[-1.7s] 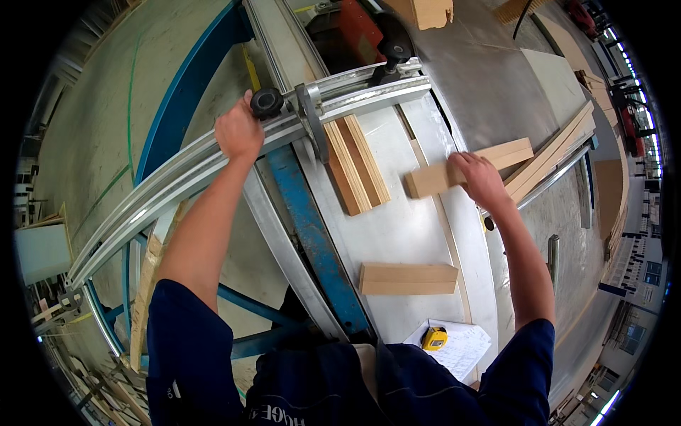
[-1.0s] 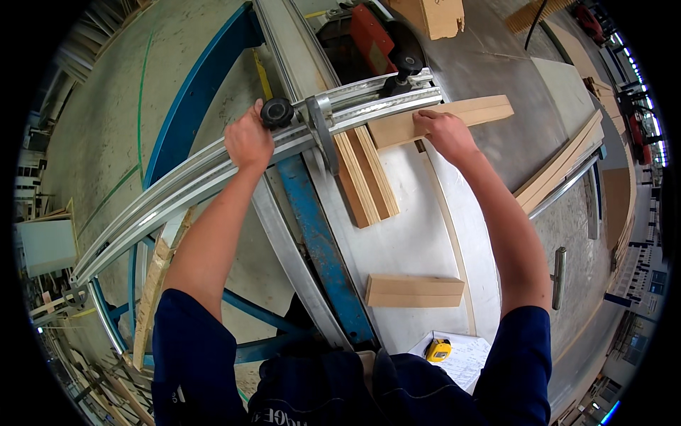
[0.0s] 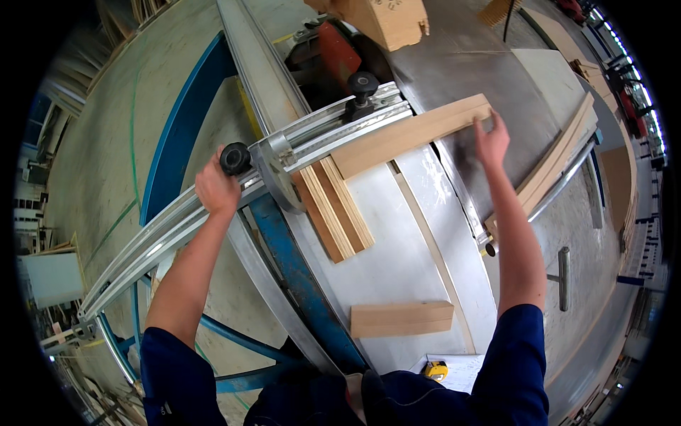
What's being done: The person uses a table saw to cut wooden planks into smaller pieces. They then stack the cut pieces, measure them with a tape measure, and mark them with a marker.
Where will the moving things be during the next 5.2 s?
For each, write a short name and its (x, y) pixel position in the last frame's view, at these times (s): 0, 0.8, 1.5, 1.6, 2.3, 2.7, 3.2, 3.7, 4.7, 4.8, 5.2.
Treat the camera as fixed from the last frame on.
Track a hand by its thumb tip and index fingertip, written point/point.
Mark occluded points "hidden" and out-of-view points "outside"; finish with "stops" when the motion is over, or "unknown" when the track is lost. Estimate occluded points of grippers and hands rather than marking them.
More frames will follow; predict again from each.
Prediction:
sliding saw table with aluminium crosscut fence: (271, 170) (272, 173) (271, 168) (273, 167) (271, 171) (265, 171) (260, 167) (256, 165) (269, 160) (270, 157) (275, 161)
medium wooden plank bundle: (413, 133) (417, 136) (416, 132) (418, 132) (409, 134) (419, 130) (418, 130) (417, 131) (384, 144) stops
right hand: (475, 118)/(490, 109) (470, 102)/(482, 103) (362, 131)/(365, 120) (361, 130)/(365, 119) (358, 134)/(361, 129) (353, 137)/(358, 131) (350, 138)/(358, 130) (350, 139)/(358, 131) (352, 132)/(359, 126) stops

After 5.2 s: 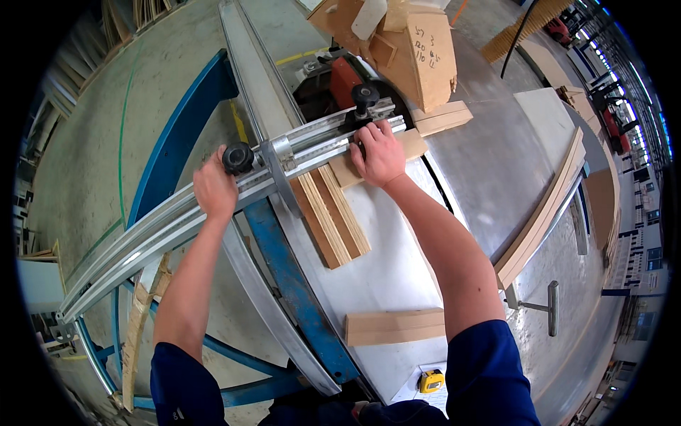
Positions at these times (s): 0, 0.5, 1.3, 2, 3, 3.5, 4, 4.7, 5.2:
sliding saw table with aluminium crosscut fence: (272, 169) (268, 174) (258, 185) (271, 177) (270, 172) (264, 171) (269, 163) (262, 183) (265, 176)
short wooden offcut bundle: (443, 118) (443, 118) (412, 84) (455, 172) (394, 182) (425, 221) (455, 255) (442, 80) (437, 64)
left hand: (222, 165)/(226, 150) (224, 174)/(226, 157) (222, 180)/(220, 165) (226, 173)/(228, 161) (226, 171)/(228, 155) (228, 170)/(228, 153) (230, 157)/(230, 158) (223, 183)/(223, 163) (226, 170)/(226, 159)
right hand: (353, 145)/(359, 140) (352, 150)/(358, 145) (417, 99)/(407, 72) (456, 189)/(452, 159) (390, 196)/(377, 171) (425, 244)/(441, 213) (481, 241)/(451, 235) (454, 93)/(460, 80) (425, 174)/(415, 140)

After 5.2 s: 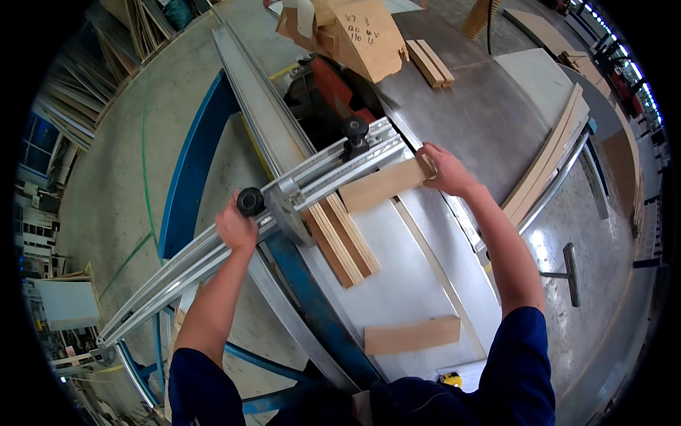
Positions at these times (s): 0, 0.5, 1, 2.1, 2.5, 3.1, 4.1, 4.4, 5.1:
medium wooden plank bundle: (387, 183) (428, 233) (452, 365) (431, 338) (427, 333) (427, 348) stops
bundle of long wooden strips: (549, 160) (549, 160) (549, 160) (549, 160) (549, 160) (547, 166) (493, 150) (487, 145) (465, 134)
left hand: (242, 205)/(240, 194) (246, 189)/(246, 195) (288, 260)/(270, 243) (381, 357)/(384, 321) (388, 366)/(390, 322) (492, 241)/(476, 201) (396, 214)/(388, 188) (395, 210)/(394, 179) (368, 206)/(368, 174)
right hand: (429, 183)/(415, 151) (450, 269)/(459, 244) (413, 377)/(425, 372) (395, 350)/(411, 352) (396, 353)/(407, 352) (415, 375)/(419, 369) (449, 277)/(451, 261) (439, 181)/(455, 177) (409, 169)/(423, 159)

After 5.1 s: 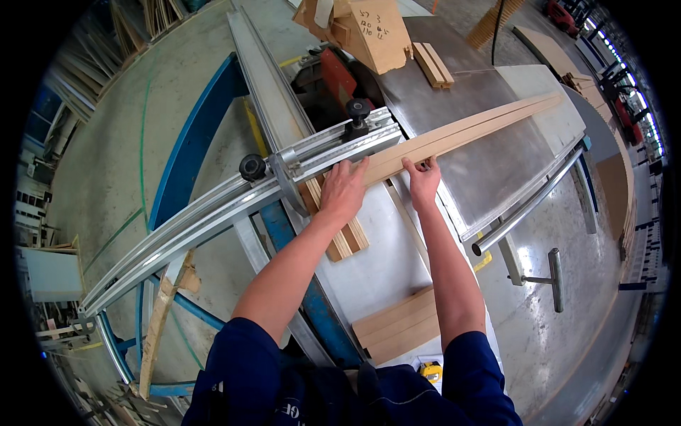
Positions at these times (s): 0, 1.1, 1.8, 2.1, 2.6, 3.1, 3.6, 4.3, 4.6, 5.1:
bundle of long wooden strips: (460, 132) (454, 132) (448, 129) (445, 133) (438, 134) (436, 135) (435, 136) (433, 131) (423, 132) (418, 135)
left hand: (363, 189)/(365, 159) (363, 185)/(364, 179) (365, 181)/(372, 166) (372, 184)/(375, 166) (383, 178)/(383, 158) (377, 175)/(378, 166) (376, 179)/(378, 166) (372, 180)/(378, 167) (363, 198)/(366, 189) (234, 179)/(233, 175)
right hand: (404, 159)/(418, 151) (409, 166)/(423, 150) (436, 158)/(444, 134) (454, 141)/(439, 122) (454, 147)/(439, 129) (451, 147)/(436, 127) (447, 154)/(435, 128) (393, 163)/(384, 141) (362, 150)/(362, 150) (351, 159)/(366, 167)

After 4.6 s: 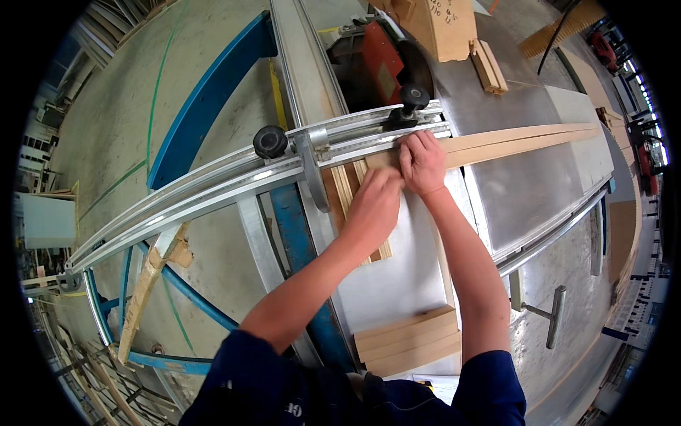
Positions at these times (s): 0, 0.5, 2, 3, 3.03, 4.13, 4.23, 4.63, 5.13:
sliding saw table with aluminium crosscut fence: (304, 158) (297, 162) (296, 160) (291, 160) (291, 160) (290, 154) (289, 154) (291, 152) (302, 155)
bundle of long wooden strips: (490, 145) (483, 146) (490, 144) (502, 144) (502, 145) (503, 147) (503, 148) (544, 148) (544, 148)
left hand: (395, 199)/(402, 189) (248, 148)/(247, 143) (248, 157)/(257, 133) (245, 154)/(255, 131) (244, 155)/(254, 132) (247, 150)/(252, 133) (246, 149)/(252, 133) (247, 142)/(249, 135) (256, 140)/(258, 138)
right hand: (404, 143)/(404, 143) (390, 150)/(405, 163) (390, 151)/(403, 163) (388, 152)/(401, 164) (388, 152)/(401, 164) (388, 153)/(401, 161) (389, 152)/(400, 160) (389, 151)/(401, 159) (392, 148)/(403, 155)

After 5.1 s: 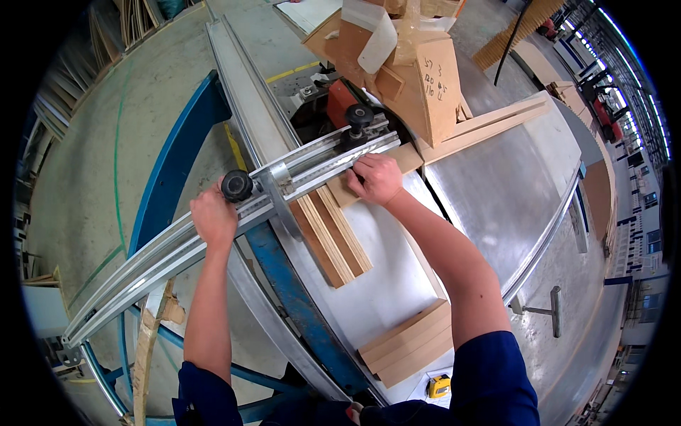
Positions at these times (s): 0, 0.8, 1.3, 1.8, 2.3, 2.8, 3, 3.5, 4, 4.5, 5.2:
sliding saw table with aluminium crosscut fence: (268, 198) (267, 195) (258, 206) (258, 206) (263, 200) (271, 202) (274, 198) (282, 191) (271, 191) stops
bundle of long wooden strips: (486, 125) (486, 125) (463, 83) (463, 97) (497, 138) (522, 164) stops
short wooden plank bundle: (375, 175) (376, 177) (375, 178) (375, 178) (375, 178) (375, 178) (378, 176) (422, 220) outside outside outside
grooved plywood spacer block: (331, 235) (331, 235) (331, 235) (331, 235) (331, 235) (331, 235) (331, 235) (331, 235) (332, 231) (336, 214) (451, 389)
left hand: (223, 191)/(225, 189) (225, 197)/(227, 194) (222, 214)/(224, 195) (223, 211)/(225, 193) (225, 205)/(228, 196) (228, 186)/(230, 196) (230, 182)/(233, 195) (232, 175)/(232, 190) (360, 233)/(293, 236) (356, 227)/(309, 208) (417, 398)/(420, 356)
right hand: (348, 172)/(360, 175) (347, 175)/(359, 180) (415, 120)/(408, 94) (421, 137)/(417, 112) (492, 208)/(483, 188) (497, 241)/(482, 222) (424, 190)/(420, 155) (456, 243)/(470, 218) outside outside outside

